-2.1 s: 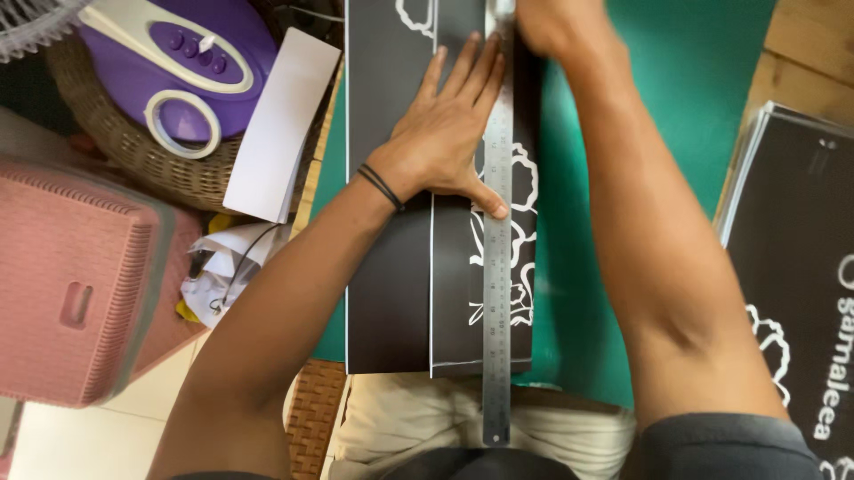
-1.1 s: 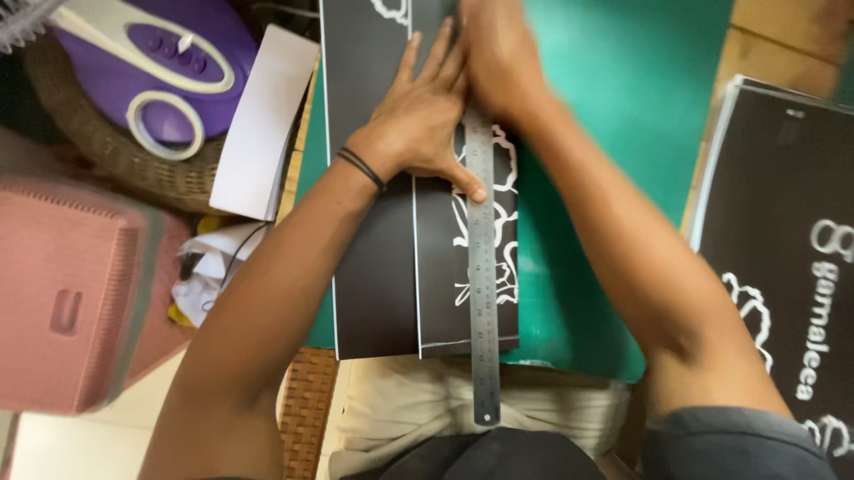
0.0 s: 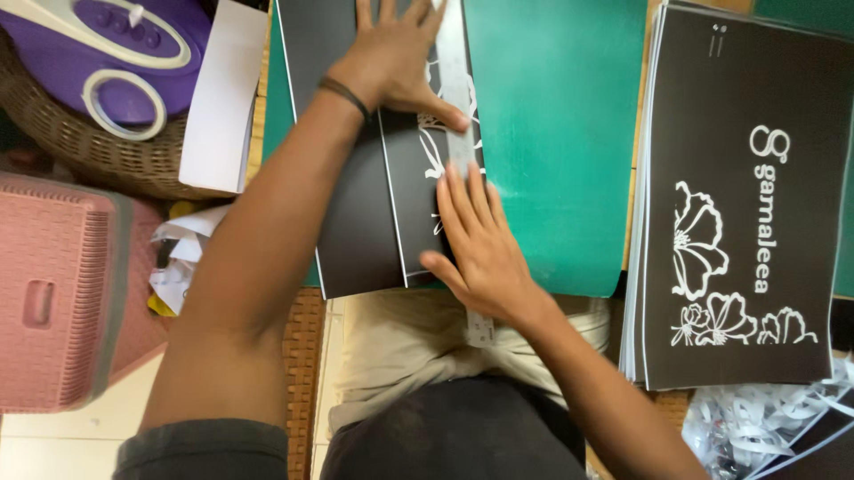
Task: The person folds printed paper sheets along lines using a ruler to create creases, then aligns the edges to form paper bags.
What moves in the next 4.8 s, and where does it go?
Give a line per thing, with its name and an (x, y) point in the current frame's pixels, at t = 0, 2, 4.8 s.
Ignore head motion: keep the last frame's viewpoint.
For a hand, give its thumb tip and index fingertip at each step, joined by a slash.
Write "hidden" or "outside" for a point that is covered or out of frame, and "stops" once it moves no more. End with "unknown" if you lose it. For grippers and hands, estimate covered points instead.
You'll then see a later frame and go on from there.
steel ruler: (459, 127) (553, 97) (479, 120)
folded black printed paper sheets: (380, 109) (446, 127) hidden
right hand: (423, 258)/(446, 180) (532, 240)/(545, 190) (475, 254)/(490, 215)

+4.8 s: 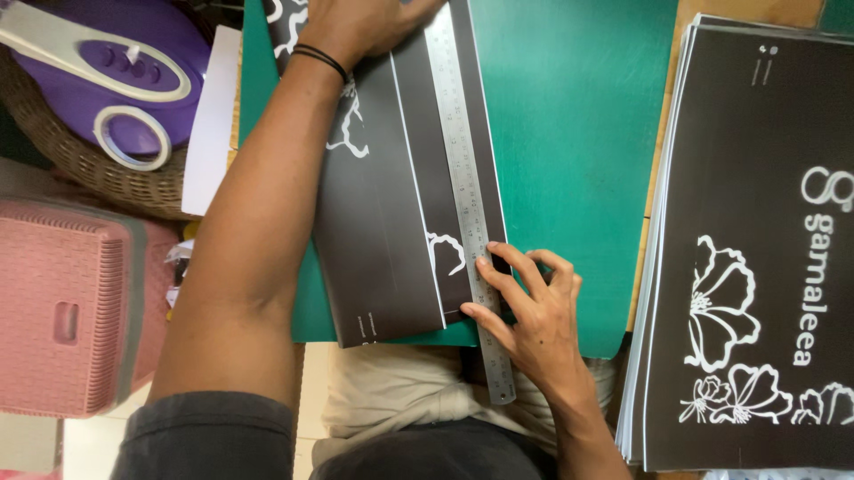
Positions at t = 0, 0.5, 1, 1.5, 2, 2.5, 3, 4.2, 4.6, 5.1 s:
steel ruler: (463, 173) (462, 165) (466, 160) (469, 173) (465, 175) (458, 182) (456, 185) (451, 181) (445, 175) (442, 171)
folded black printed paper sheets: hidden hidden (391, 141) (395, 146) (398, 152) (391, 164) stops
right hand: (466, 306)/(483, 264) (471, 301)/(486, 265) (480, 279)/(482, 256) (483, 284)/(482, 266) (559, 350)/(531, 287) (562, 257)/(528, 223) (538, 153)/(512, 126) (476, 41)/(462, 8) outside unknown

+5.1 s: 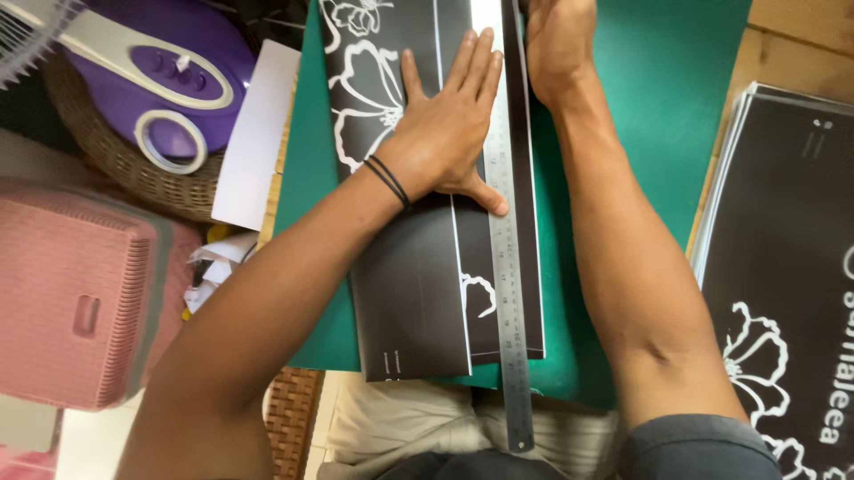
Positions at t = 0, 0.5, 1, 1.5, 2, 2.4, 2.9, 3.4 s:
steel ruler: (502, 216) (506, 213) (511, 209) (512, 216) (515, 223) (557, 224) (518, 220) (517, 207)
folded black printed paper sheets: (434, 193) (434, 187) (433, 193) (417, 226) (443, 184) (434, 194) (423, 198) (423, 181)
left hand: (496, 224)/(489, 51) (497, 223)/(491, 48) (507, 215)/(501, 38) unknown

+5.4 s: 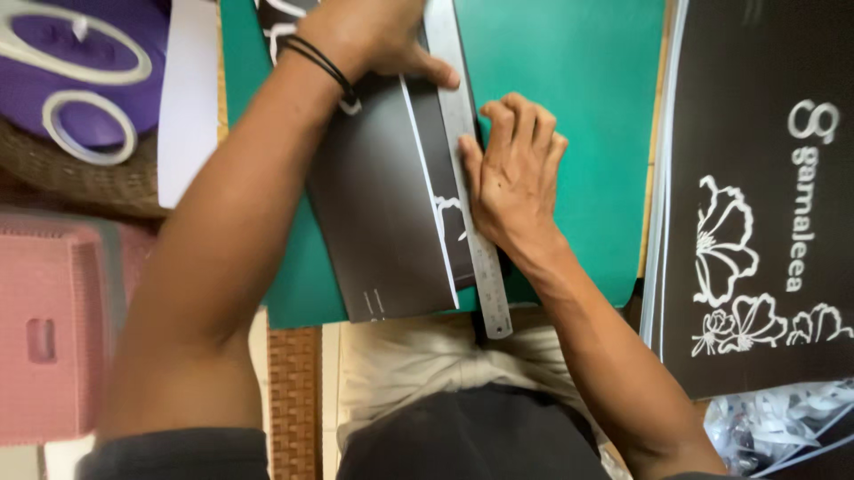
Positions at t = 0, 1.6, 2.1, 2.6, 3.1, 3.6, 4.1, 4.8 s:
steel ruler: (458, 113) (450, 109) (454, 110) (461, 102) (457, 86) (447, 79) (551, 83) (631, 189)
folded black printed paper sheets: (380, 127) (363, 102) (359, 101) (370, 109) (366, 111) (358, 111) (390, 118) (569, 226)
left hand: (448, 79)/(412, 10) (449, 98)/outside (458, 103)/outside (449, 75)/outside (450, 53)/(401, 37) (446, 56)/(397, 26) (344, 35)/outside (479, 341)/(499, 278)

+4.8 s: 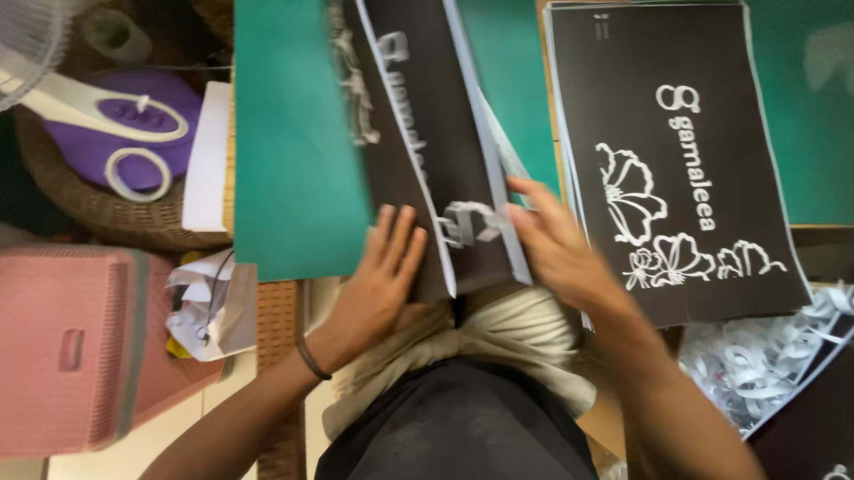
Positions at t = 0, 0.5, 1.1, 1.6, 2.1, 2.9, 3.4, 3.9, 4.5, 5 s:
folded black printed paper sheets: (424, 133) (737, 163) (749, 165) stops
bunch of flat black printed sheets with white backs: (667, 160) (667, 160) (635, 193) (628, 188) (650, 155) (563, 147) (319, 258) (265, 284) (275, 257) (306, 264)
left hand: (428, 301)/(424, 227) (470, 257)/(459, 180) (453, 240)/(449, 187) (446, 238)/(443, 182) (446, 234)/(442, 178) (338, 152)/(417, 152) (176, 273)/(172, 253) (107, 290)/(99, 292) (132, 271)/(106, 260) (121, 287)/(112, 276)
right hand: (517, 207)/(506, 187) (786, 242)/(771, 225) (638, 335)/(615, 281) (628, 314)/(637, 310) (707, 294)/(702, 276) (466, 307)/(431, 309) (262, 396)/(209, 429) (503, 214)/(505, 163) (511, 272)/(527, 242) (500, 274)/(502, 300)

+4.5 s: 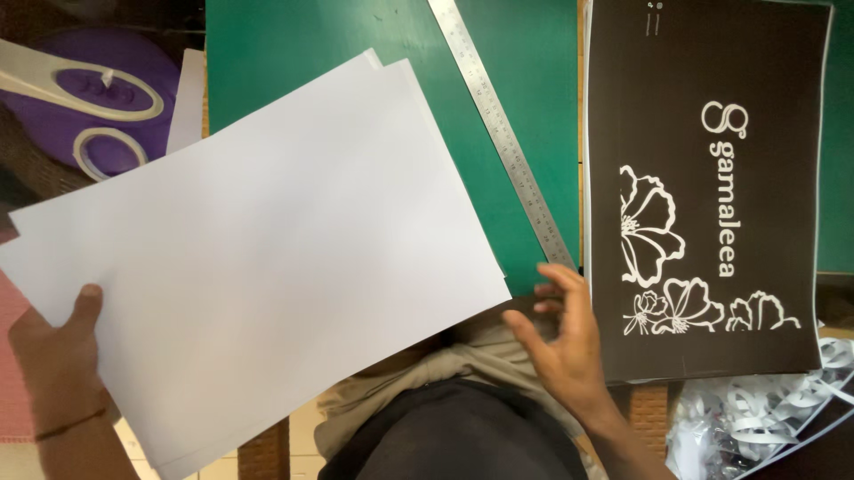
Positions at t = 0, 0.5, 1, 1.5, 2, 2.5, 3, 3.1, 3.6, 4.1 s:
bunch of flat black printed sheets with white backs: (260, 260) (292, 274) (384, 141) (292, 258) (451, 159) (440, 230) (435, 277) (442, 283) (433, 278) (432, 279)
left hand: (94, 285)/(67, 270) (83, 301)/(77, 285) (59, 299)/(106, 266) (106, 306)/(107, 289) (101, 321)/(71, 266) outside outside outside unknown
right hand: (509, 318)/(532, 279) (499, 307)/(498, 333) (338, 355)/(279, 339) (398, 362)/(375, 379) (591, 149)/(583, 97) outside outside outside outside outside

